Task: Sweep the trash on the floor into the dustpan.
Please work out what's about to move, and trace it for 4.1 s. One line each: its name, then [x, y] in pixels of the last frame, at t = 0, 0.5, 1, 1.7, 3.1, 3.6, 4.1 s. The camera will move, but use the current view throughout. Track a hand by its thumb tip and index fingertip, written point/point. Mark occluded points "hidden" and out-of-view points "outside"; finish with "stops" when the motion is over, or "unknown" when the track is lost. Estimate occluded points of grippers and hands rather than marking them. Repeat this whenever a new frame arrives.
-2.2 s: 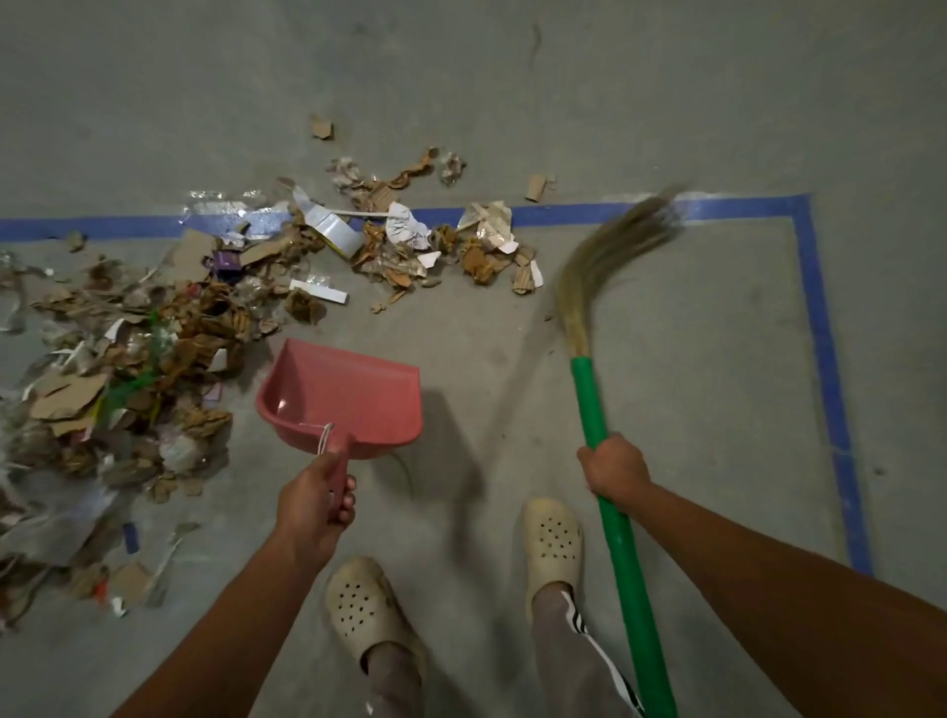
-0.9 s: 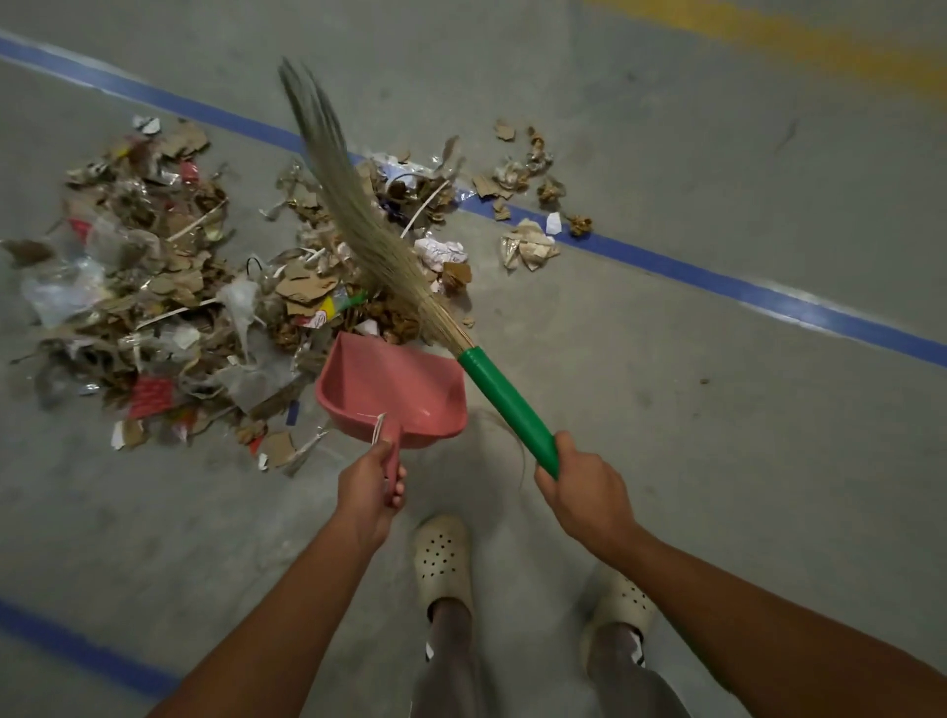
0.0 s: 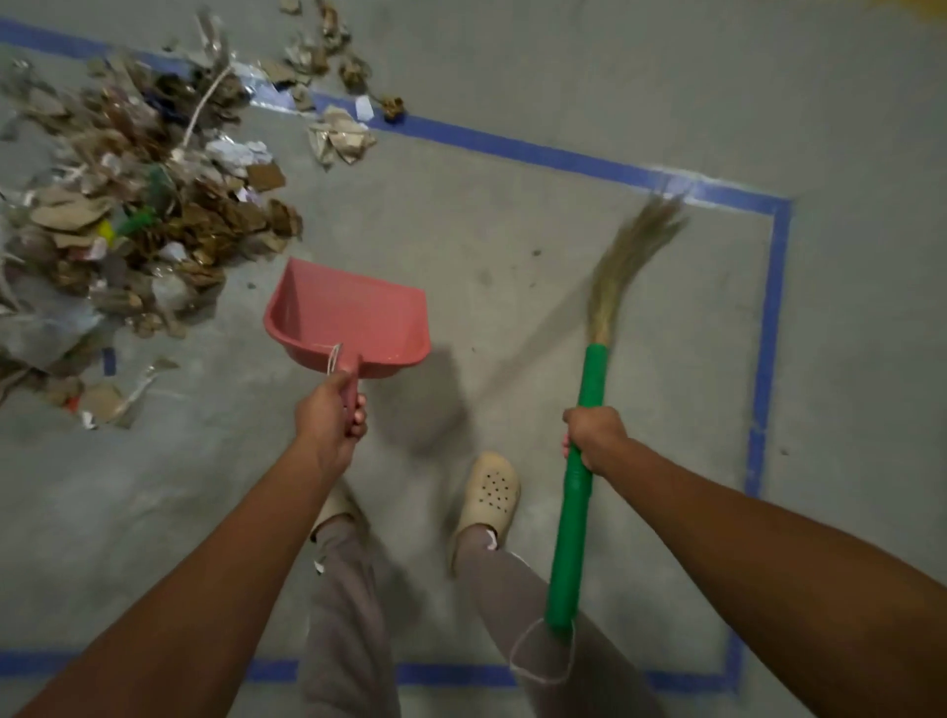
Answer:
grass broom with green handle: [592, 388] [361, 363] [342, 263] [433, 163] [58, 265] [117, 187] [373, 173]
pink plastic dustpan: [349, 321] [143, 372] [94, 318] [141, 189] outside outside [49, 274]
pile of paper, cardboard and plastic scraps: [133, 229] outside outside outside outside outside outside
left hand: [353, 375]/[358, 383] [180, 434]/[186, 433] [131, 397]/[140, 397] [164, 264]/[172, 269] outside outside [126, 329]/[134, 329]
right hand: [565, 419]/[569, 428] [401, 410]/[406, 387] [384, 334]/[401, 338] [431, 201]/[437, 218] [112, 304]/[114, 262] [174, 226]/[186, 203] [387, 207]/[406, 205]

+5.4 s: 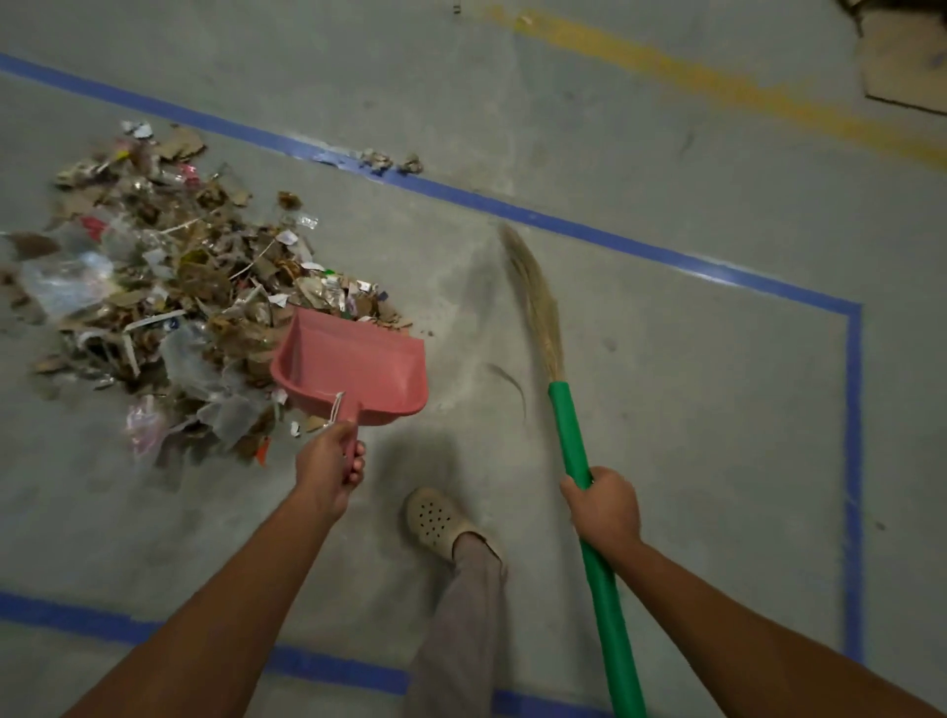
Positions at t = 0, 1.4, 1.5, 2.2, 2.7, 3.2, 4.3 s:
grass broom with green handle: [573, 444] [444, 427] [489, 385] [608, 108] [479, 148] [491, 61] outside
pink plastic dustpan: [352, 369] [196, 346] [227, 313] [380, 109] [324, 180] [349, 95] [409, 9]
pile of paper, cardboard and plastic scraps: [185, 296] [185, 296] [185, 296] [185, 296] [229, 121] [195, 356] [195, 356]
left hand: [355, 426]/[361, 429] [207, 416]/[218, 431] [244, 369]/[255, 389] [405, 158]/[420, 152] [352, 211]/[362, 206] [379, 136]/[387, 134] [437, 39]/[447, 38]
right hand: [566, 482]/[581, 501] [448, 468]/[469, 470] [491, 424]/[509, 434] [598, 119]/[614, 137] [494, 153]/[507, 152] [514, 70]/[519, 72] [521, 9]/[537, 12]

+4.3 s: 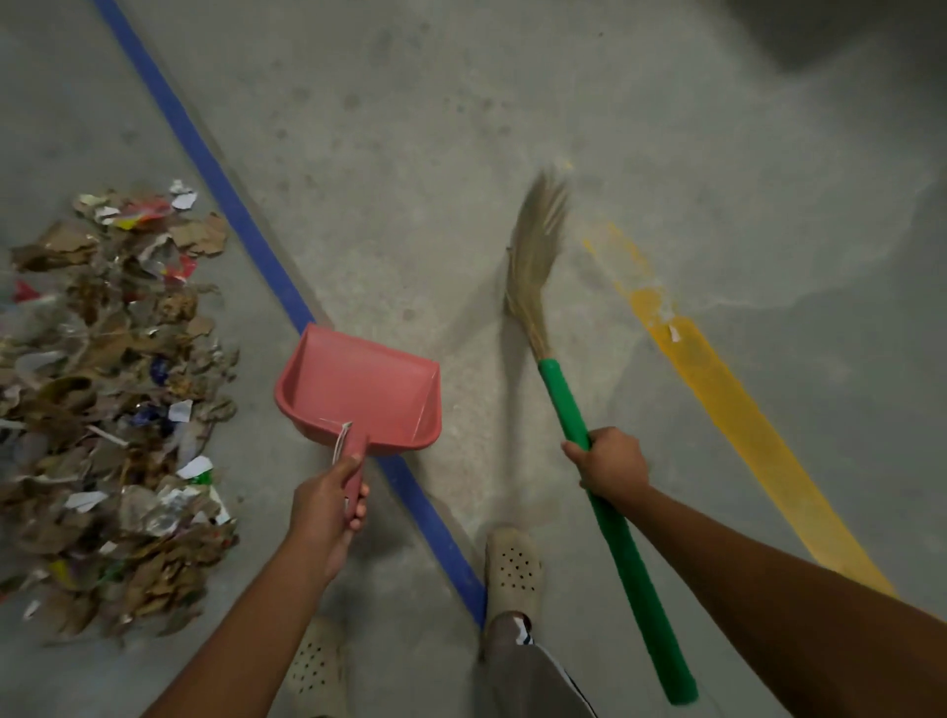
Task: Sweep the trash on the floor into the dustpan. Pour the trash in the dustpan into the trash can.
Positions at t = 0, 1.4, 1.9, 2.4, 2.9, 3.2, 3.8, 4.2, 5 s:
grass broom with green handle: [573, 422] [308, 408] [262, 426] [303, 415] [257, 490] [284, 490] [285, 510] [268, 507] [250, 521]
pink plastic dustpan: [360, 392] [124, 473] [85, 482] [75, 493] outside outside [137, 678] [150, 621] [156, 571]
pile of paper, cardboard and plastic scraps: [111, 407] [111, 407] [87, 554] [86, 558] [86, 558] [86, 558] [76, 543] [82, 520] [59, 510]
left hand: [359, 458]/[365, 475] [149, 518]/[168, 539] [80, 513]/[92, 523] [64, 535]/[84, 534] outside outside outside [131, 683]/[149, 690] [147, 606]/[164, 603]
right hand: [564, 441]/[584, 460] [318, 437]/[337, 441] [278, 450]/[296, 442] [307, 438]/[327, 434] [283, 518]/[297, 514] [303, 518]/[318, 509] [300, 534]/[316, 524] [282, 527]/[300, 515] [276, 543]/[288, 531]

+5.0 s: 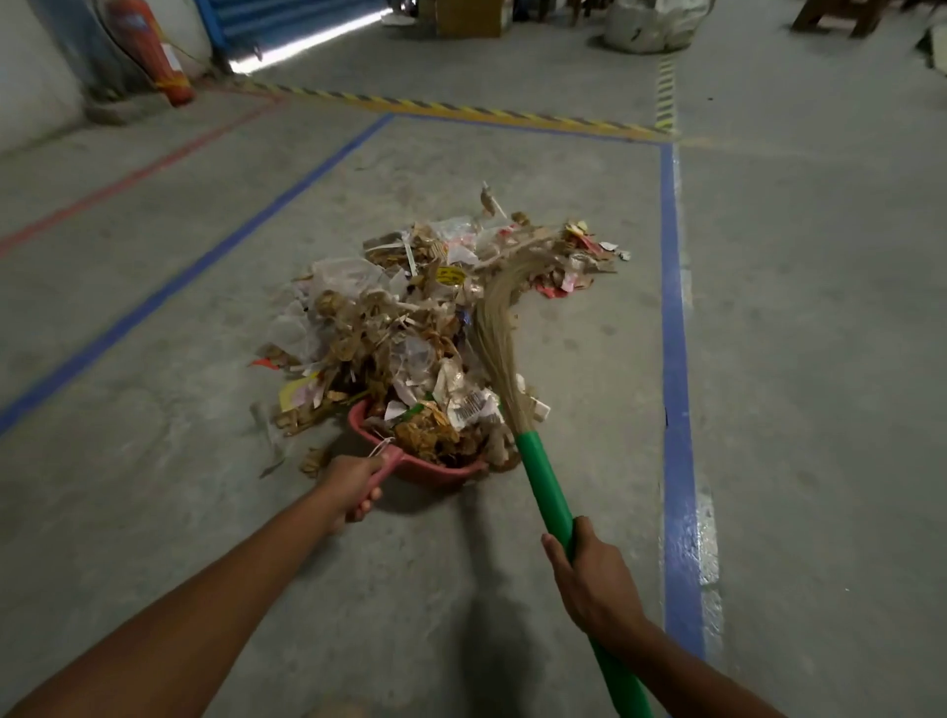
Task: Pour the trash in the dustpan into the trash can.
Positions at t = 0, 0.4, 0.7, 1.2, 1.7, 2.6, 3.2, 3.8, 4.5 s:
grass broom with green handle: [545, 481] [519, 481] [502, 465] [510, 356] outside hidden hidden hidden hidden
pink plastic dustpan: [416, 441] [415, 433] [414, 418] [415, 344] outside hidden hidden hidden hidden
pile of paper, cardboard and plastic scraps: [422, 333] [410, 332] [407, 326] [415, 222] outside [427, 296] stops
left hand: [381, 459]/[384, 475] [387, 447]/[390, 455] [389, 435]/[392, 446] [386, 356]/[385, 397] outside unknown
right hand: [545, 531]/[561, 536] [533, 537]/[548, 539] [507, 509]/[523, 509] [512, 375]/[532, 410] outside unknown

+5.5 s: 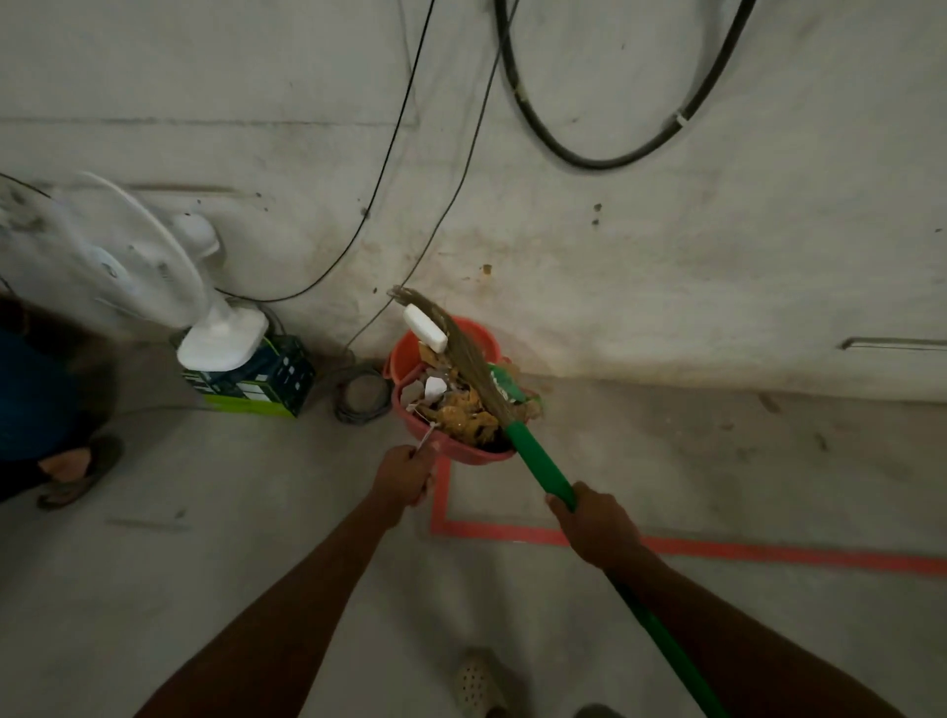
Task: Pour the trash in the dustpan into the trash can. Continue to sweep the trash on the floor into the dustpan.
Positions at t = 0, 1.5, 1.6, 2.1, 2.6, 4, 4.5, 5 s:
grass broom with green handle: [540, 465] [476, 351] [476, 348] [460, 329] [446, 334] [588, 683] outside outside
pink plastic dustpan: [454, 417] [427, 362] [424, 351] [405, 319] [389, 291] [623, 516] outside outside
left hand: [437, 439]/[428, 475] [404, 356]/[400, 364] [405, 347]/[403, 351] [410, 306]/[407, 309] [386, 288]/[384, 289] [571, 507]/[522, 503] outside/[692, 679] outside
right hand: [548, 493]/[566, 509] [479, 357]/[487, 363] [479, 356]/[486, 361] [463, 336]/[468, 343] [441, 339]/[451, 356] [542, 668]/[526, 695] outside outside

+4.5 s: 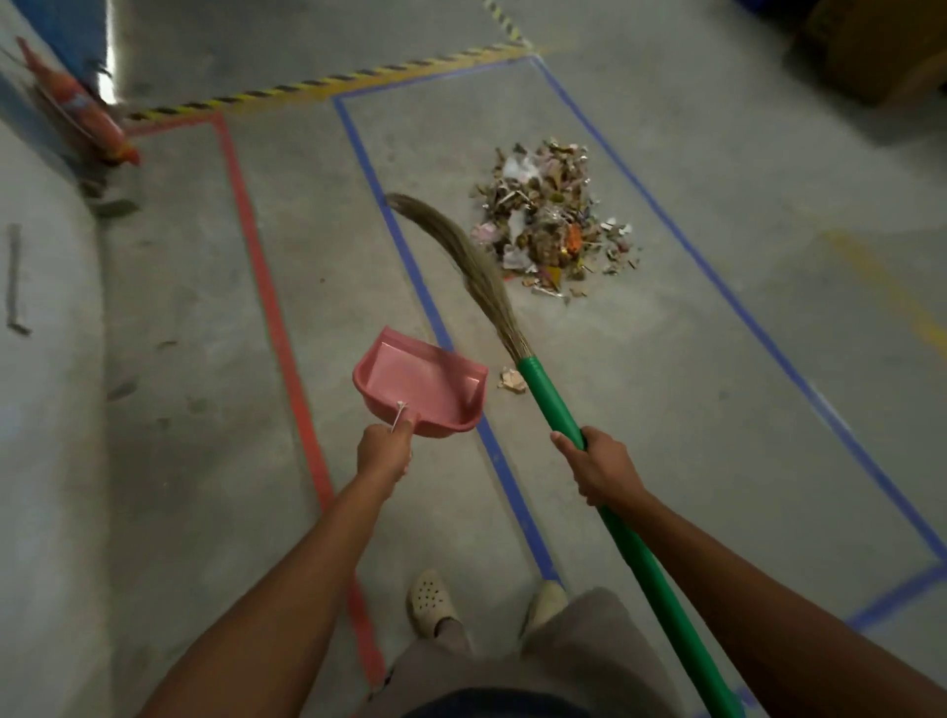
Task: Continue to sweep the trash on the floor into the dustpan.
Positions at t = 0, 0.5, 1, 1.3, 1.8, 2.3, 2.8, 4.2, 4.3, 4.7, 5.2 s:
grass broom with green handle: [556, 412] [633, 393] [632, 377] [630, 324] [645, 276] [649, 272] [592, 287] [607, 275] [597, 266] [579, 273] [576, 276]
pink plastic dustpan: [420, 385] [504, 352] [528, 352] [537, 319] [553, 250] [540, 248] [535, 253] [522, 240] [526, 242] [539, 250] [540, 254]
pile of paper, cardboard and plastic scraps: [547, 219] [547, 219] [547, 219] [572, 228] [584, 182] [581, 182] [561, 195] [561, 201] stops
left hand: [412, 405]/[408, 445] [496, 362]/[490, 387] [521, 360]/[520, 384] [530, 327]/[524, 347] [547, 257]/[536, 274] [533, 250]/[518, 266] [528, 255]/[515, 268] [515, 245]/[504, 260] [520, 245]/[508, 258] [532, 252]/[523, 261] [536, 254]/[532, 264]
right hand: [553, 432]/[568, 451] [626, 394]/[639, 414] [630, 380]/[641, 386] [630, 329]/[638, 340] [645, 284]/[650, 293] [645, 273]/[648, 288] [592, 293]/[597, 303] [605, 279]/[604, 292] [595, 270]/[595, 283] [580, 275]/[584, 287] [577, 278]/[580, 291]

